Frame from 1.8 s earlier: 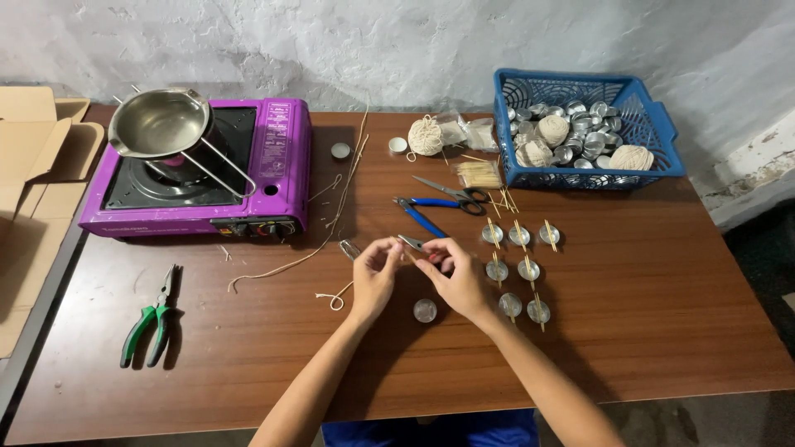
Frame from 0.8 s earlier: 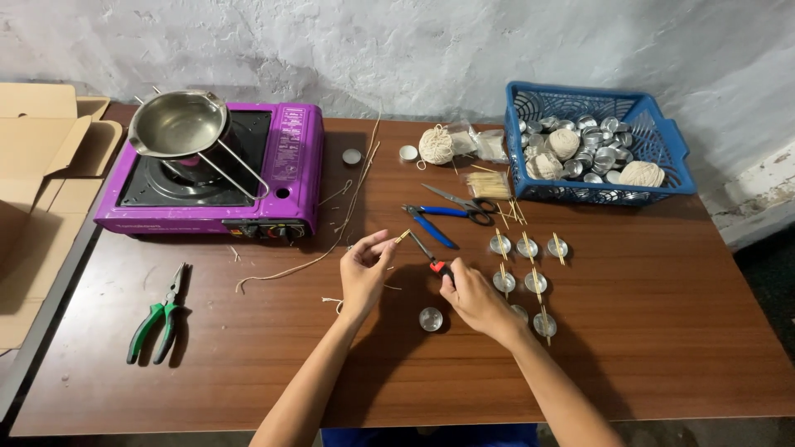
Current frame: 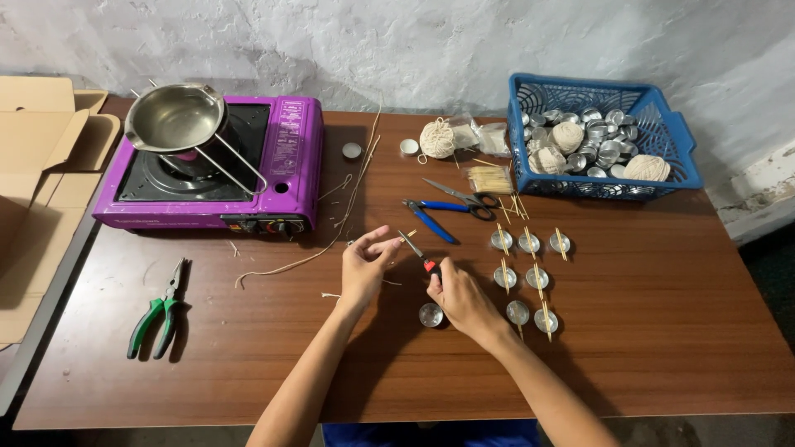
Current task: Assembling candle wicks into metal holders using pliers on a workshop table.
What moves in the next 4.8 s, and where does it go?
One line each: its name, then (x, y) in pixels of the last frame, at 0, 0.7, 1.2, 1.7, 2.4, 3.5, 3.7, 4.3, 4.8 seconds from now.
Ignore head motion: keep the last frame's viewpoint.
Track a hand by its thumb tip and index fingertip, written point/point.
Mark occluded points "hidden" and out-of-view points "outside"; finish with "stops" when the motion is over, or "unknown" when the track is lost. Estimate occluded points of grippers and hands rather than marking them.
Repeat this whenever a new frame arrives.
left hand: (401, 243)/(388, 227) (407, 243)/(408, 239) (411, 244)/(412, 239) (410, 244)/(411, 238) stops
right hand: (429, 280)/(438, 283) (424, 275)/(440, 278) (424, 275)/(441, 274) stops

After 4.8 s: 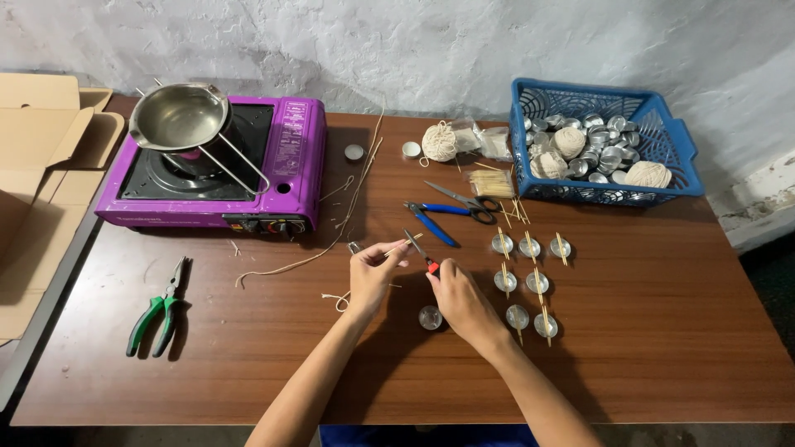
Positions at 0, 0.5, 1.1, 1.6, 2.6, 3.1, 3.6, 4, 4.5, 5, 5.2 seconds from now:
pair of toothpicks with wick: (404, 245) (403, 245) (402, 241) (428, 258) (444, 263) (443, 265) (438, 272) (438, 277) (441, 277) stops
left hand: (409, 247)/(407, 238) (411, 247)/(408, 239) (399, 244)/(403, 237) (426, 264)/(419, 245) (419, 261)/(419, 257) (423, 264)/(427, 257) (421, 267)/(426, 258) (422, 273)/(428, 264) (429, 281)/(431, 262) (433, 276)/(433, 267) (433, 274)/(433, 266)
right hand: (427, 278)/(443, 273) (424, 275)/(439, 271) (430, 279)/(452, 275) (432, 261)/(430, 257) (446, 264)/(450, 263) (439, 267)/(445, 267) (435, 272)/(440, 276) (436, 276)/(438, 281) (434, 275)/(439, 278) stops

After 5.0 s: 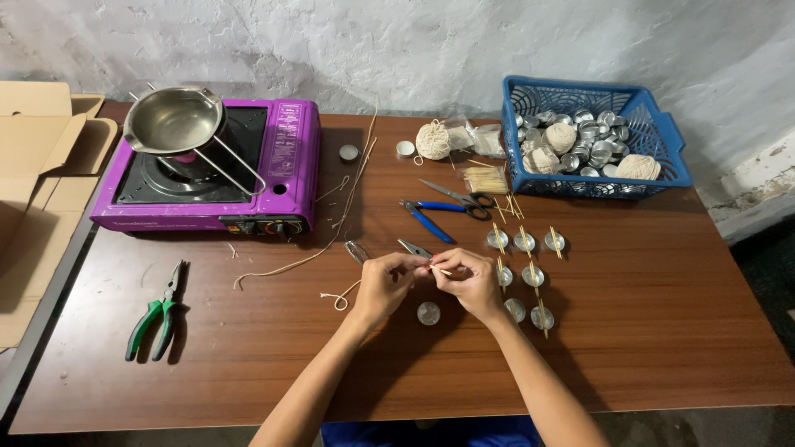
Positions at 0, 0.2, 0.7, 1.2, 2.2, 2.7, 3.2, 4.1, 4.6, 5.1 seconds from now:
pair of toothpicks with wick: (439, 269) (440, 268) (440, 267) (438, 269) (424, 267) stops
left hand: (429, 271)/(428, 262) (429, 269)/(429, 261) (431, 271)/(428, 259) (429, 271)/(429, 267) (415, 265)/(421, 266) (424, 265)/(424, 258) (425, 268)/(427, 267) (414, 269)/(413, 273) (415, 273)/(407, 278) (405, 267)/(401, 276)

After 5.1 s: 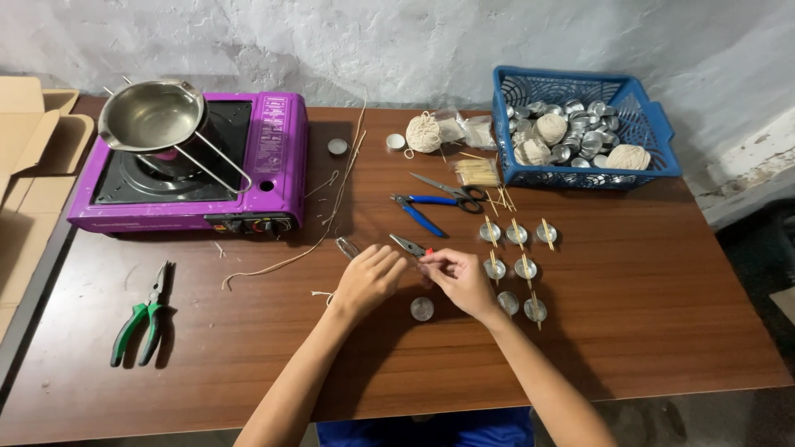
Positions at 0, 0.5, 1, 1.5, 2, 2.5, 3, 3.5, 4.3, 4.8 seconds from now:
red and black needle-nose pliers: (421, 253) (425, 255) (440, 246) (427, 250) (422, 250) (422, 252) (423, 256) stops
pair of toothpicks with wick: (415, 262) (399, 240) (394, 231) (392, 228) (389, 228) (390, 230) stops
left hand: (401, 263)/(397, 271) (389, 246)/(383, 251) (386, 242)/(386, 245) (383, 240)/(387, 238) (382, 239)/(385, 238) (382, 240)/(383, 238) (386, 244)/(385, 242) (389, 247)/(386, 238) (388, 242)/(385, 243) (385, 242)/(380, 248)
right hand: (420, 268)/(417, 259) (433, 284)/(439, 258) (446, 264)/(450, 263) (437, 263)/(439, 266) (432, 265)/(434, 269) (430, 268)/(433, 271) (430, 273)/(434, 274) (430, 273)/(434, 273) (428, 275)/(433, 276) (428, 276)/(433, 281)

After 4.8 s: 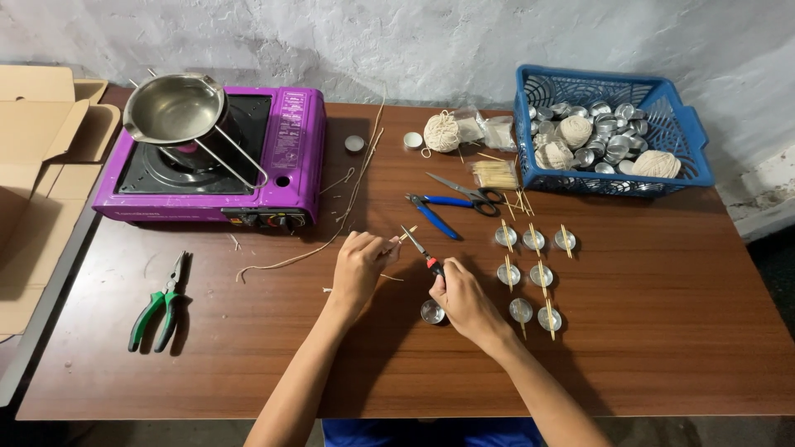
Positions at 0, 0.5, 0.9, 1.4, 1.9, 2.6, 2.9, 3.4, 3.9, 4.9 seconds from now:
left hand: (397, 243)/(391, 249) (394, 242)/(388, 252) (395, 243)/(390, 245) (401, 237)/(400, 240) (398, 236)/(400, 247) (399, 243)/(400, 241) (398, 243)/(402, 238) (403, 244)/(405, 239) (402, 244)/(401, 241) (400, 243)/(397, 239)

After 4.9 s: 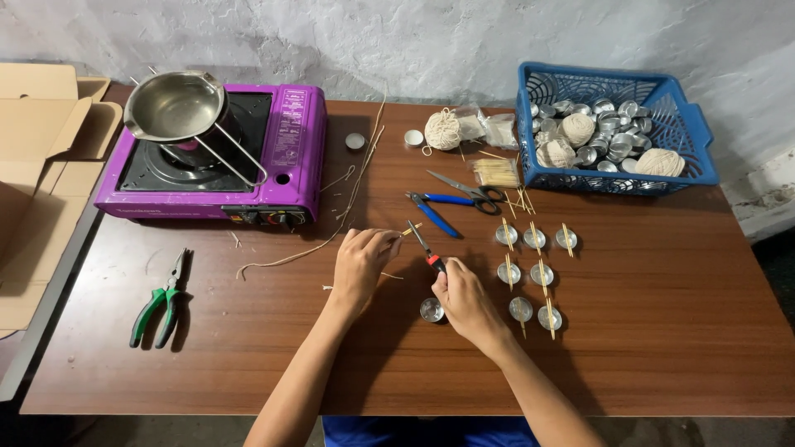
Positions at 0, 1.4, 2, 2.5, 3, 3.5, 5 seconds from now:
pair of toothpicks with wick: (404, 233) (401, 229) (430, 258) (437, 292) (434, 312) (433, 315) (445, 315)
left hand: (400, 240)/(398, 236) (396, 236)/(393, 236) (422, 261)/(420, 256) (432, 290)/(430, 284) (428, 292)/(433, 299) (427, 297)/(435, 296) (420, 331)/(420, 300)
right hand: (440, 275)/(444, 285) (443, 266)/(452, 271) (441, 264)/(446, 241) (448, 305)/(446, 300) (440, 330)/(439, 328) (435, 335)/(436, 338) (453, 331)/(451, 305)

